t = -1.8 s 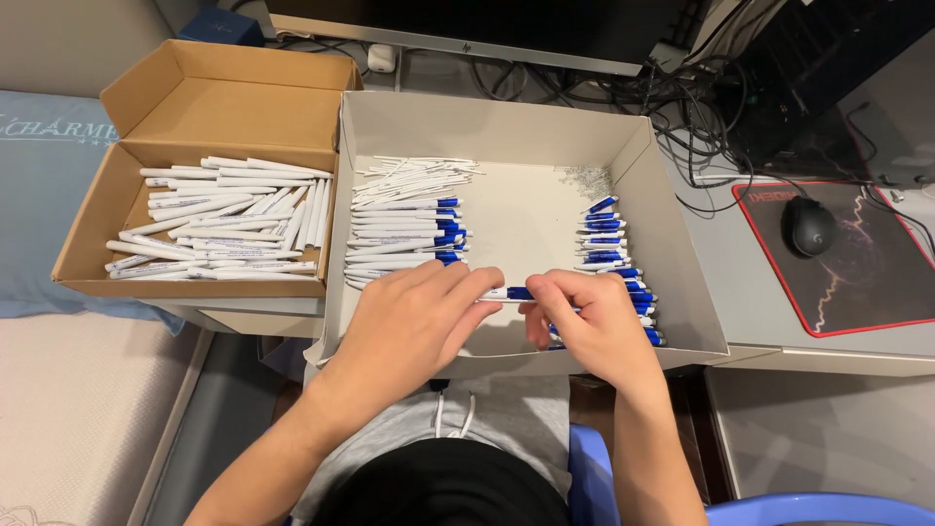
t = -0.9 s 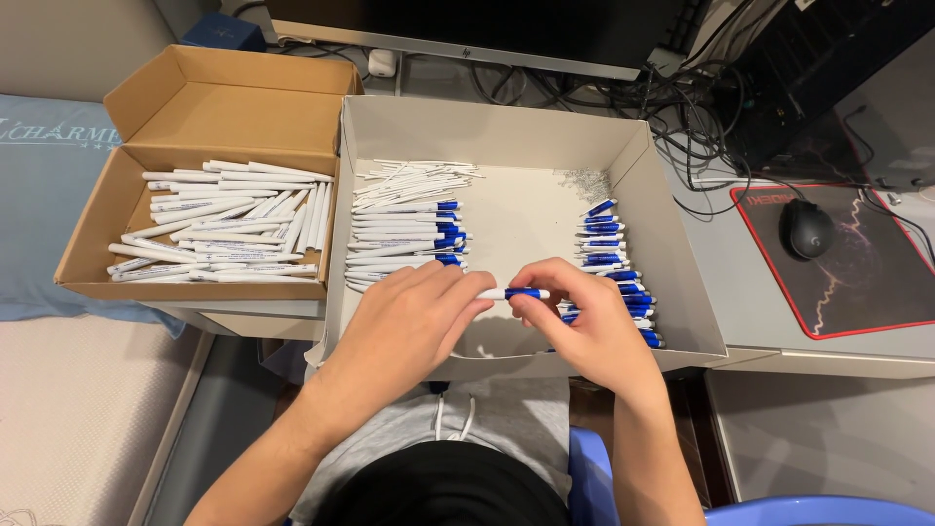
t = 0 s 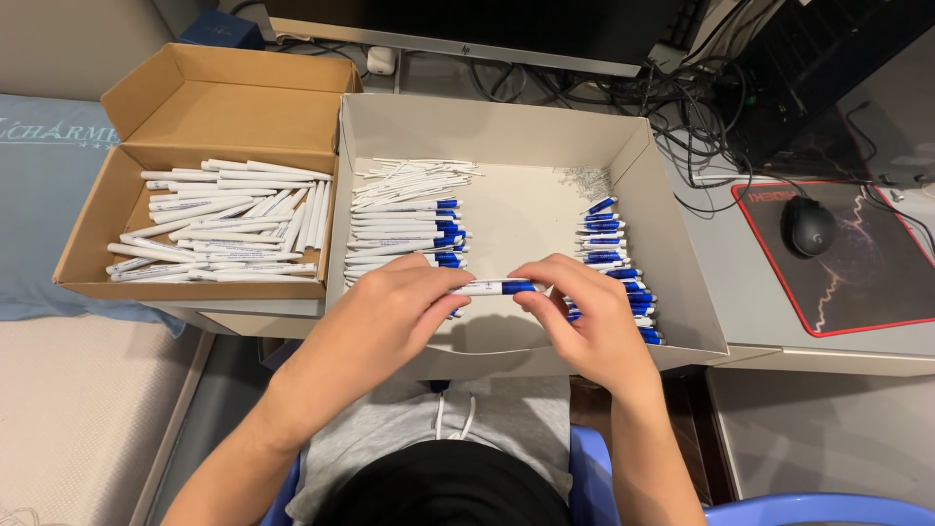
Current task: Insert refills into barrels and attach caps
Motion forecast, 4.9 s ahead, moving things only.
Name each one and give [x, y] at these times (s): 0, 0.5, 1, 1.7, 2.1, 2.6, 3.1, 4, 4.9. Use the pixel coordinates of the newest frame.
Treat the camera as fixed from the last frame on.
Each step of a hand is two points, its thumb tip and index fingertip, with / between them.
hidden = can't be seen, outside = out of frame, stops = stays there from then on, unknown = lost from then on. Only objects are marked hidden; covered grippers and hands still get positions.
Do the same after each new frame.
white pen with blue cap: [473, 288] [491, 293] [411, 262] hidden hidden hidden hidden hidden hidden
large gray cardboard tray: [511, 243] [511, 243] [511, 243] [511, 264] [493, 275] stops
left hand: [456, 297]/[473, 284] [474, 297]/[489, 283] [411, 260]/[408, 258] [414, 308]/[389, 306] [406, 289]/[393, 286] [357, 227]/[353, 225] [383, 211]/[382, 206] [385, 193]/[389, 197] [399, 216]/[406, 219]
right hand: [518, 286]/[504, 278] [543, 285]/[557, 352] [516, 347]/[516, 321] [534, 439]/[533, 406] [596, 277]/[604, 289] [584, 232]/[585, 253] [582, 210]/[578, 228] [592, 199]/[590, 196] [596, 216]/[603, 218]

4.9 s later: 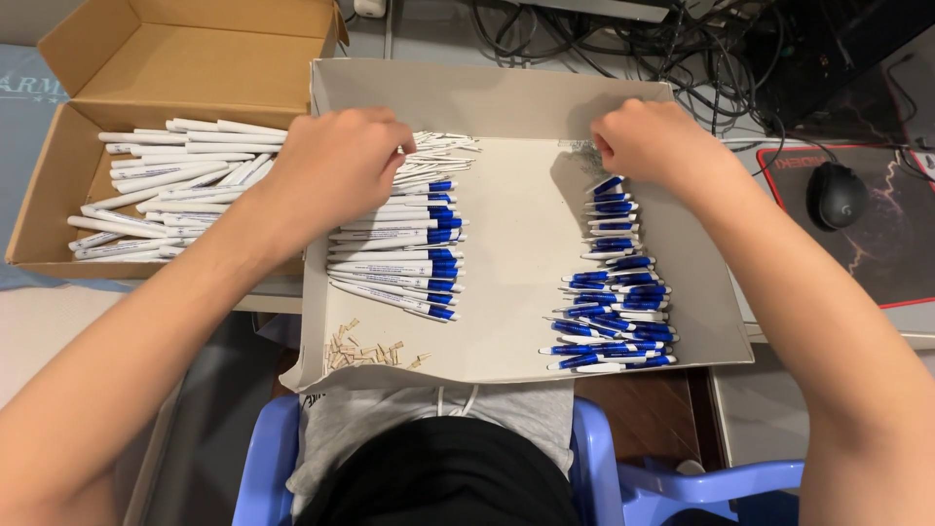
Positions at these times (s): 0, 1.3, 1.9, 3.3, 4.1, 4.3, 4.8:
thin white ink refill: [421, 150] [419, 174] [452, 183] [448, 181] [449, 198] [454, 198] [475, 210]
small metal spring: hidden hidden hidden hidden hidden [548, 160] [552, 189]
left hand: [392, 155]/[400, 158] [381, 191]/[388, 193] [412, 188]/[411, 192] [415, 190]/[413, 196] [404, 205]/[409, 211] [410, 208]/[416, 213] [432, 221]/[445, 224]
right hand: [609, 153]/[616, 155] [579, 185]/[580, 176] [575, 167]/[574, 170] [587, 175]/[583, 175] [562, 189]/[564, 188] [559, 172]/[562, 173] [569, 189]/[555, 191]

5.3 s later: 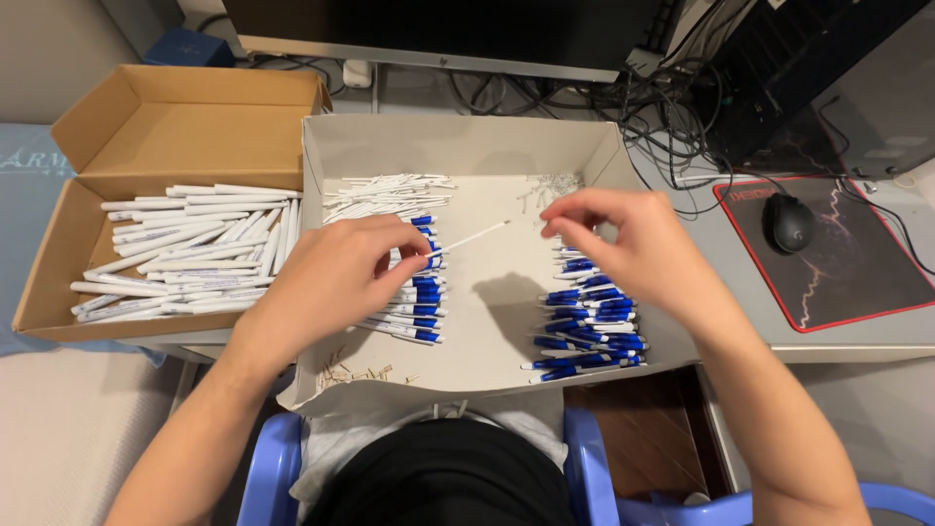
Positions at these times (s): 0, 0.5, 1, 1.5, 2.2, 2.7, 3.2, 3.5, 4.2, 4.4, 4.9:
thin white ink refill: [456, 244] [469, 263] [471, 260] [476, 264] [518, 222] [549, 226] [542, 232] [540, 220] [531, 229] [525, 240] [527, 238]
small metal spring: [539, 222] [534, 249] [531, 251] [519, 256] hidden hidden hidden hidden hidden hidden hidden
white pen barrel: hidden hidden hidden hidden hidden hidden [219, 237] [195, 188] [450, 239] [463, 249] [446, 232]
left hand: [412, 261]/[427, 264] [426, 269]/[438, 271] [424, 268]/[437, 272] [427, 271]/[440, 276] [326, 200]/[335, 178] [238, 244]/[243, 236] [235, 232]/[245, 242] [225, 181]/[231, 177] [425, 247]/[433, 227] [428, 246]/[454, 238] [423, 242]/[436, 221]
right hand: [556, 226]/[541, 216] [551, 253]/[539, 243] [547, 255]/[534, 245] [533, 257]/[520, 248] [517, 206]/[497, 216] [525, 228]/[503, 233] [521, 236]/[500, 228] [518, 222]/[515, 228] [510, 235]/[504, 232] [508, 243]/[503, 247] [517, 242]/[504, 238]

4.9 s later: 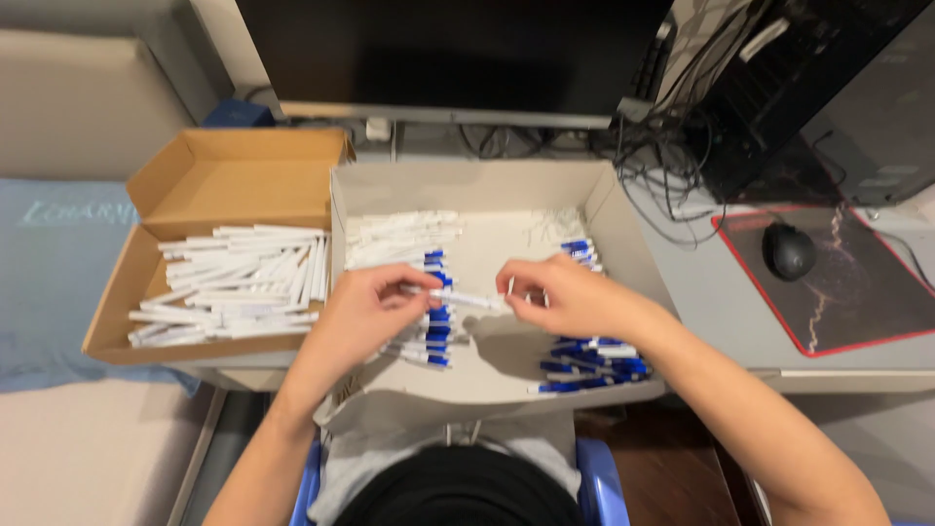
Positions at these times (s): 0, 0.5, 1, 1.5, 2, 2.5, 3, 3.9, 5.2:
thin white ink refill: [523, 298] [518, 288] [497, 296] hidden hidden hidden hidden hidden hidden
white pen barrel: [449, 295] [448, 287] [447, 310] [443, 309] [442, 303] [439, 297] [428, 290] [381, 281] [389, 286]
blue pen cap with white clip: hidden hidden hidden hidden hidden [558, 294] [545, 280] [408, 279] [417, 290]
left hand: [428, 306]/[440, 286] [418, 293]/[429, 279] [435, 321]/[451, 306] [432, 319]/[450, 308] [429, 319]/[448, 306] [431, 320]/[442, 302] [427, 321]/[438, 306] [419, 301]/[390, 307] [424, 309]/[397, 312]
right hand: [514, 302]/[502, 298] [515, 294]/[505, 293] [514, 295]/[499, 295] [538, 244]/[524, 243] [564, 323]/[558, 320] [556, 306]/[555, 300] [544, 276]/[533, 264] [459, 330]/[451, 334] [419, 411]/[419, 412]

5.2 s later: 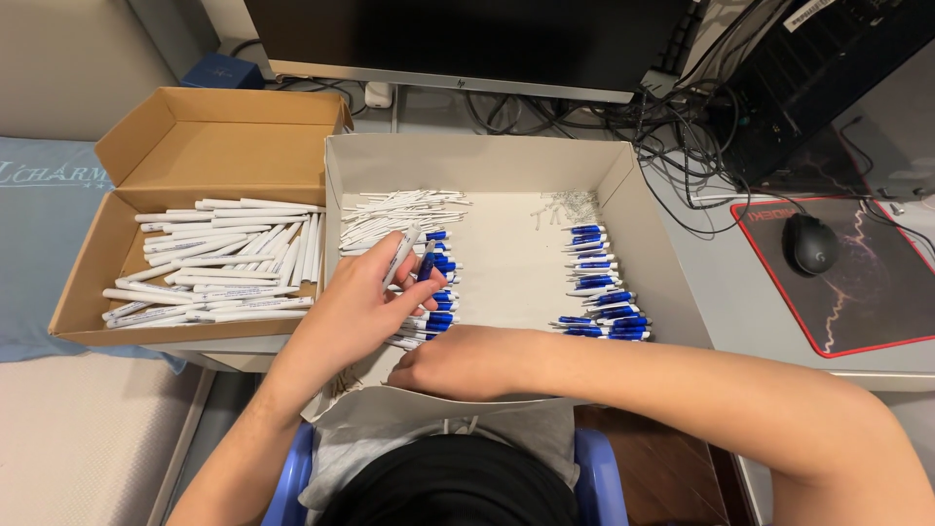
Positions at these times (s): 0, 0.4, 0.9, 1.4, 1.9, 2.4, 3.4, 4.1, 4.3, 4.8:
white pen barrel: [396, 263] [401, 263] [405, 271] [415, 281] [421, 289] [421, 288] [423, 286] [442, 294] [459, 290] [456, 294]
blue pen cap with white clip: [425, 267] [428, 269] [438, 278] [449, 297] [454, 303] [453, 303] [459, 296] [543, 272] [533, 278] [525, 290]
small beige clicker piece: hidden hidden [467, 330] [487, 284] [473, 289] [472, 288] hidden hidden hidden hidden
left hand: [433, 288]/[404, 290] [437, 293]/[403, 294] [431, 303]/[403, 301] [445, 321]/[405, 311] [453, 326]/[413, 321] [448, 325]/[412, 321] [462, 325]/[413, 324] [447, 303]/[451, 290] [470, 298]/[475, 287] [469, 302]/[476, 294]
right hand: [422, 392]/[422, 393] [423, 389]/[416, 394] [478, 328]/[473, 337] [498, 287]/[491, 267] [482, 296]/[479, 271] [485, 289]/[482, 267] [467, 313]/[447, 290] [551, 285]/[529, 250] [545, 293]/[532, 266] [537, 299]/[522, 275]

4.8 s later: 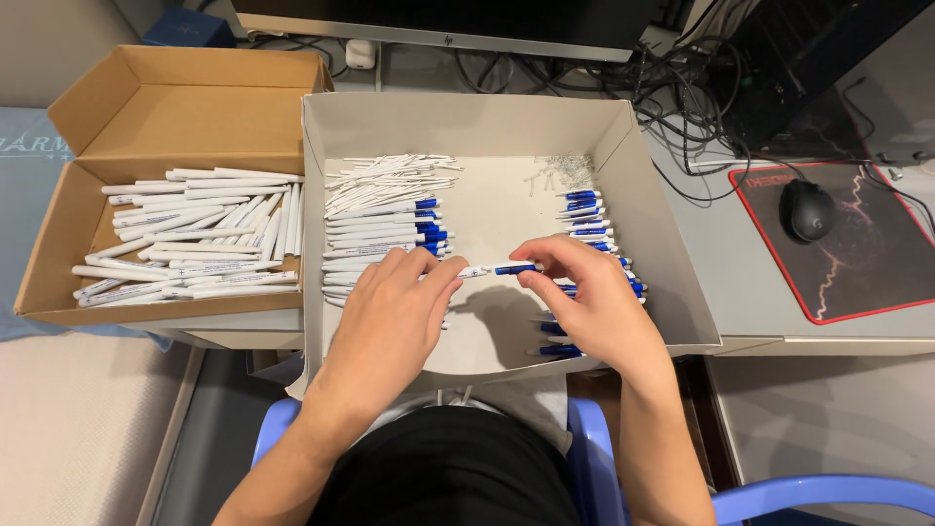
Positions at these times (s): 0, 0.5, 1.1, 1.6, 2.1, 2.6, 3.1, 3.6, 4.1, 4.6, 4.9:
left hand: [455, 283]/[464, 274] [455, 282]/[467, 270] [458, 282]/[476, 260] [456, 283]/[470, 264] [461, 285]/[475, 266] [461, 281]/[472, 265] [465, 285]/[473, 266] [474, 291]/[479, 270] stops
right hand: [528, 279]/[512, 253] [522, 280]/[504, 257] [515, 272]/[494, 261] [509, 269]/[487, 246] [513, 260]/[503, 288] [510, 278]/[490, 252] [512, 264]/[486, 271] [507, 268]/[503, 309] [507, 279]/[487, 273] [507, 285]/[490, 262] [507, 266]/[500, 301]

